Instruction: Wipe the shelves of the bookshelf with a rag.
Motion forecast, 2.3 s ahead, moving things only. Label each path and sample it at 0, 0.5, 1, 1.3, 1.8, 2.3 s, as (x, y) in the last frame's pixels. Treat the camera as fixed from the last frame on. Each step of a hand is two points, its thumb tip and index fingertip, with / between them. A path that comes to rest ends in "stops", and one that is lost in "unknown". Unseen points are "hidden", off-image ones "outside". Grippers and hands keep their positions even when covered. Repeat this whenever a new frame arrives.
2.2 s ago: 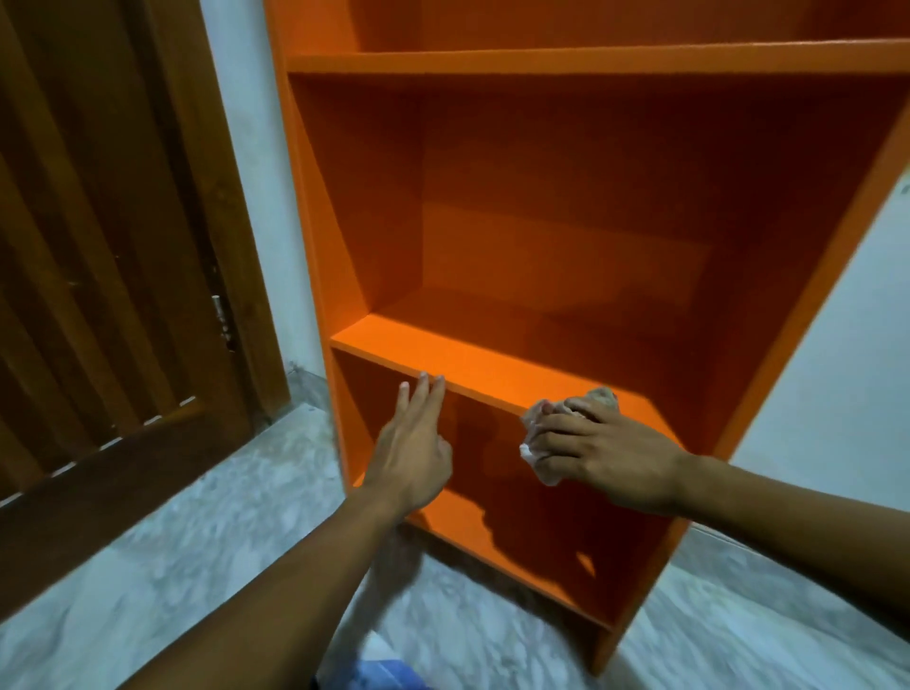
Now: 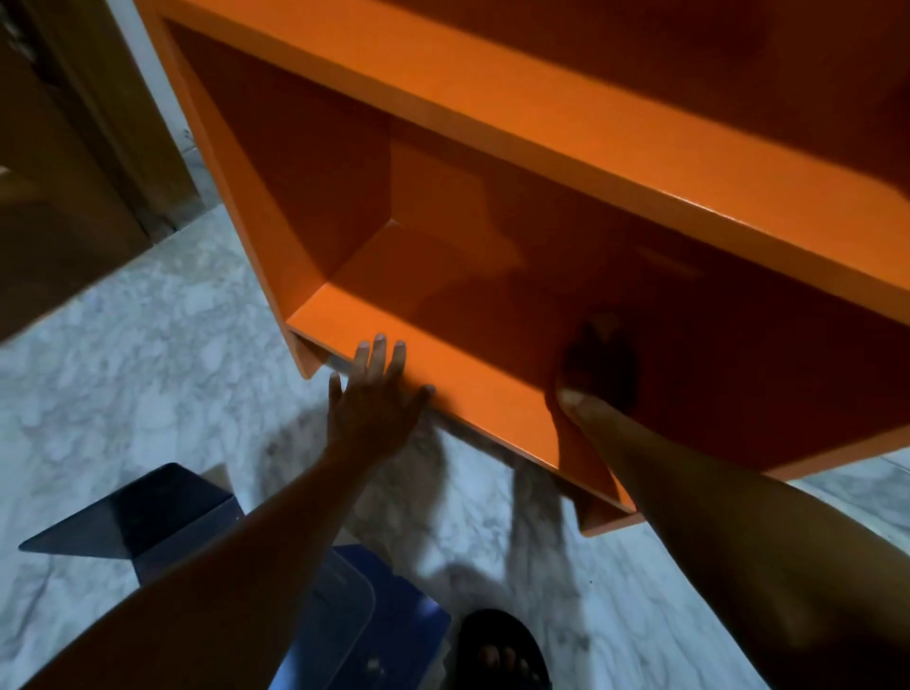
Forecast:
white checked rag: hidden (423, 407) (490, 282) (376, 325) (410, 245) (385, 248)

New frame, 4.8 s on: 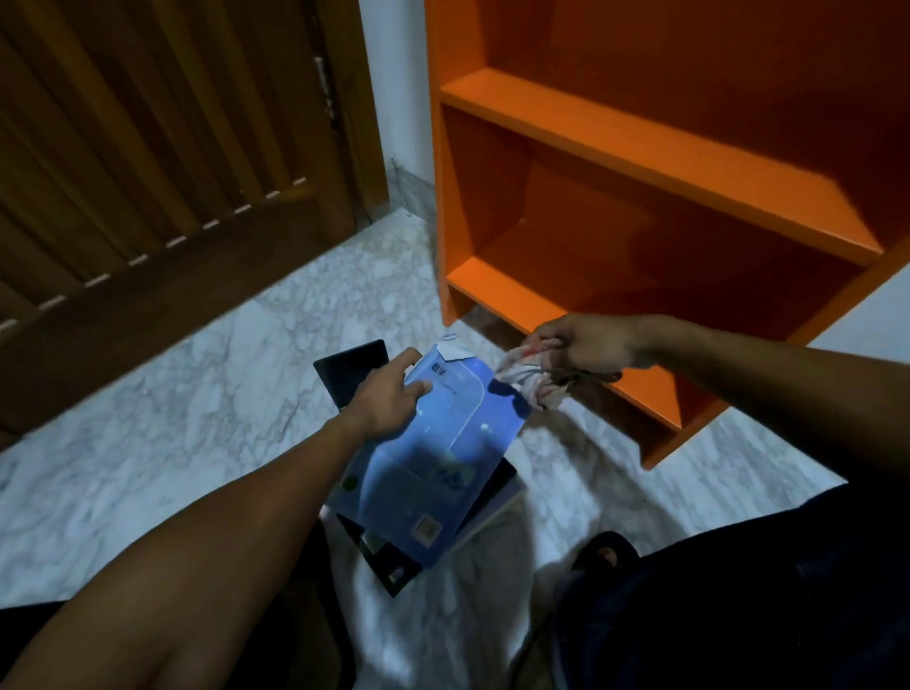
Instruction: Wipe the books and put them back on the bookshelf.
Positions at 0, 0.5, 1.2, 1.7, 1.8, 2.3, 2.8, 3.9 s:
white checked rag: (533, 370) (506, 111) (431, 420) (460, 184) (483, 124) (392, 356) (576, 249) (618, 118)
blue Chinese math textbook: (431, 452) (394, 316) (393, 263) (423, 276) (431, 285) (445, 231) (416, 288) (458, 288)
left hand: (428, 383)/(420, 382) (324, 186)/(335, 184) (299, 167)/(311, 161) (323, 170)/(343, 166) (333, 175)/(356, 173) (338, 168)/(361, 171) (313, 190)/(337, 194) (398, 236)/(418, 201)
right hand: (537, 359)/(524, 360) (515, 148)/(518, 90) (493, 392)/(426, 398) (507, 184)/(474, 140) (523, 141)/(496, 85) (452, 371)/(392, 356) (596, 243)/(594, 228) (627, 140)/(619, 146)

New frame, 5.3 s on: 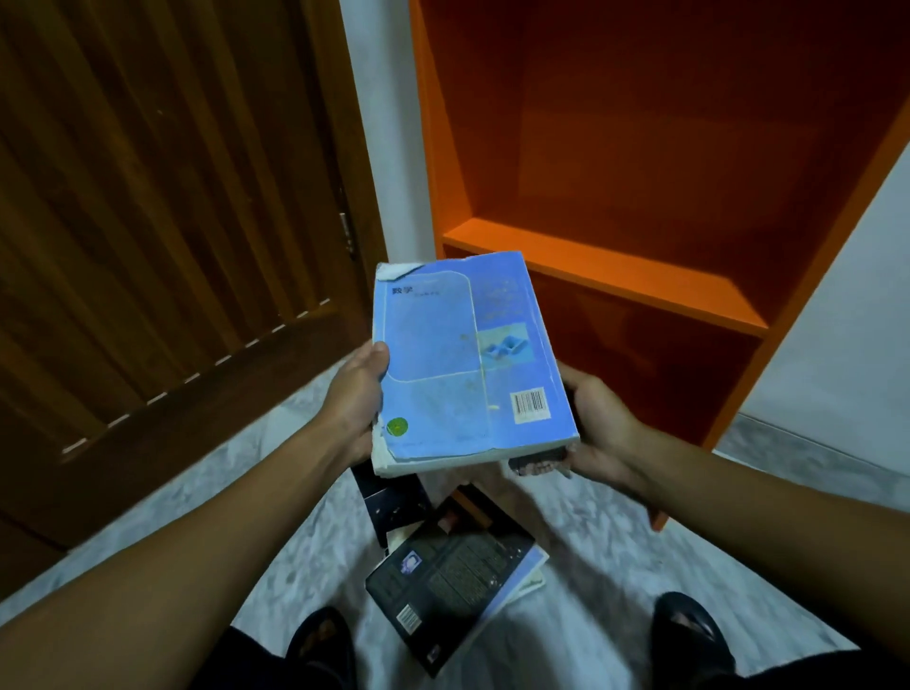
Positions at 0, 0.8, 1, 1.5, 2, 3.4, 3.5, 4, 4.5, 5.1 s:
white checked rag: (540, 462) (469, 416) (506, 396) (514, 279) (472, 478) (397, 450) (410, 467) (510, 438) (528, 368) (548, 276)
blue Chinese math textbook: (466, 363) (454, 371) (466, 387) (461, 394) (394, 368) (383, 353) (383, 357) (433, 355) (455, 297) (454, 125)
left hand: (382, 347)/(407, 339) (436, 368)/(446, 346) (431, 350)/(439, 329) (433, 342)/(446, 310) (347, 326)/(361, 308) (326, 321)/(347, 306) (326, 318)/(347, 305) (379, 302)/(399, 286) (400, 353)/(409, 336) (415, 170)/(415, 158)
right hand: (540, 353)/(496, 377) (448, 445)/(448, 386) (502, 377)/(486, 373) (521, 320)/(506, 264) (503, 469)/(452, 460) (436, 468)/(407, 463) (463, 471)/(416, 466) (484, 372)/(481, 354) (524, 295)/(516, 273) (541, 231)/(545, 244)

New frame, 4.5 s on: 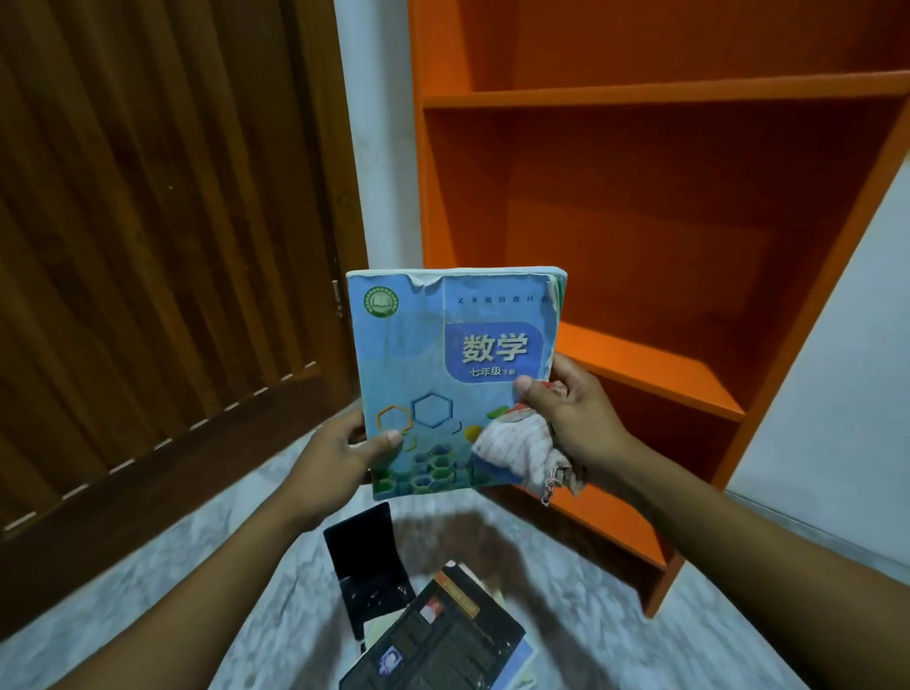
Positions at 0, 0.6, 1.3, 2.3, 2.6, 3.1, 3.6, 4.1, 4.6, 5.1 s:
white checked rag: (523, 450) (539, 357) (541, 328) (529, 429) (494, 525) (507, 538) (535, 520) (538, 521) (538, 523) (547, 518)
blue Chinese math textbook: (452, 377) (462, 201) (490, 216) (494, 304) stops
black Cyber Law book: (438, 640) (438, 640) (438, 640) (438, 640) (438, 640) (449, 662) (458, 682) (449, 682) (456, 684) outside
left hand: (395, 430)/(405, 413) (416, 255)/(416, 244) (468, 292)/(463, 281) (417, 345)/(425, 342) (419, 531)/(416, 524) (426, 660)/(391, 618) (420, 638)/(413, 631) (424, 654)/(391, 625) (426, 631)/(405, 631) (438, 645)/(422, 629)
right hand: (519, 378)/(511, 356) (533, 316)/(536, 327) (545, 291)/(543, 295) (515, 416)/(509, 404) (497, 485)/(505, 485) (505, 495)/(520, 498) (537, 473)/(542, 474) (537, 477)/(542, 479) (538, 481)/(542, 482) (546, 474)/(550, 475)

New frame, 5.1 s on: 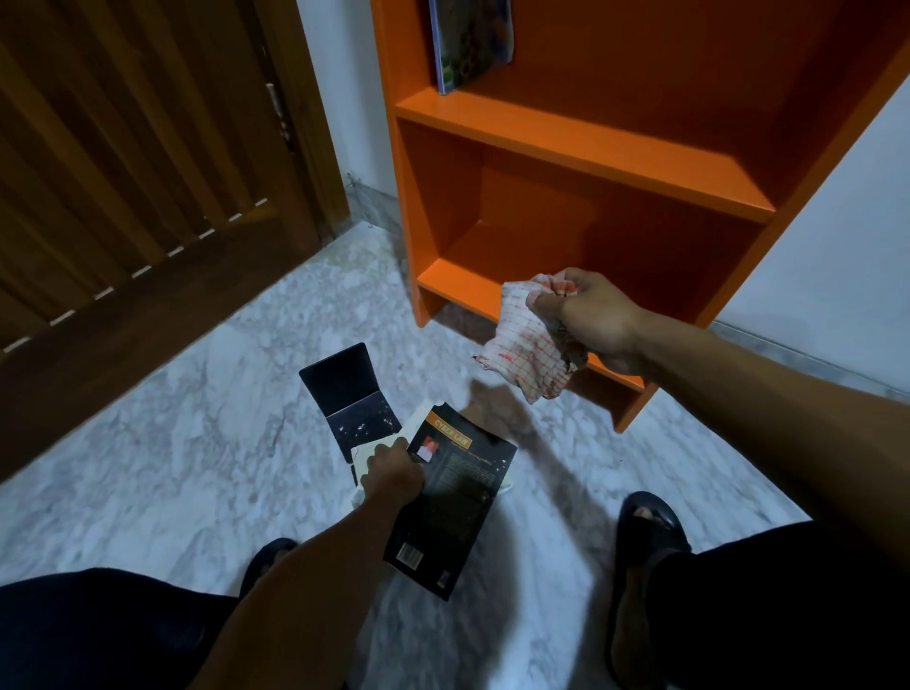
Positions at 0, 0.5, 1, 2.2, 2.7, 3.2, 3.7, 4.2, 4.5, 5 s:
white checked rag: (530, 341) (530, 342) (536, 341) (586, 197) (498, 187) (472, 361) (536, 111) (397, 294) (417, 385) (525, 298)
black Cyber Law book: (448, 498) (448, 493) (417, 468) (403, 215) (456, 187) (353, 211) (477, 241) (415, 179) (354, 188) (408, 224)
left hand: (423, 463)/(408, 452) (426, 441)/(407, 450) (389, 429)/(369, 438) (329, 195)/(349, 192) (381, 179)/(394, 181) (298, 200)/(320, 208) (416, 204)/(440, 218) (358, 190)/(374, 185) (295, 190)/(319, 182) (339, 211)/(365, 217)
right hand: (532, 295)/(536, 296) (534, 297)/(539, 299) (537, 292)/(539, 295) (620, 136)/(597, 136) (507, 229)/(496, 194) (496, 280)/(460, 283) (519, 134)/(533, 113) (415, 326)/(382, 280) (460, 388)/(433, 387) (483, 269)/(475, 267)

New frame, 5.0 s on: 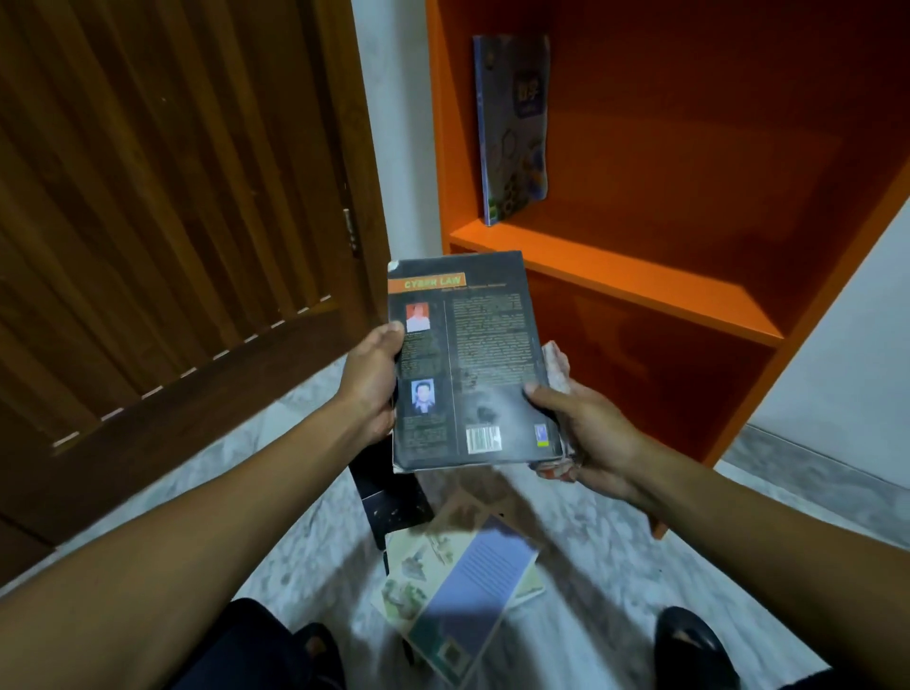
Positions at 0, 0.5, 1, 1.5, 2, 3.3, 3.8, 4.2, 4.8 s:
white checked rag: (557, 405) (494, 386) (576, 321) (515, 314) (477, 467) (425, 487) (552, 473) (551, 427) (580, 244)
black Cyber Law book: (469, 360) (456, 359) (478, 384) (493, 390) (432, 357) (449, 354) (444, 365) (474, 348) (500, 161)
left hand: (404, 327)/(424, 331) (482, 344)/(440, 311) (435, 335)/(422, 306) (451, 330)/(452, 295) (375, 315)/(381, 293) (384, 320)/(397, 302) (378, 307)/(386, 285) (407, 301)/(412, 275) (448, 226)/(449, 216)
right hand: (522, 380)/(513, 375) (501, 412)/(488, 387) (588, 293)/(581, 280) (514, 348)/(510, 305) (491, 455)/(482, 462) (463, 486)/(442, 488) (508, 386)/(517, 383) (523, 352)/(515, 334) (583, 152)/(611, 130)

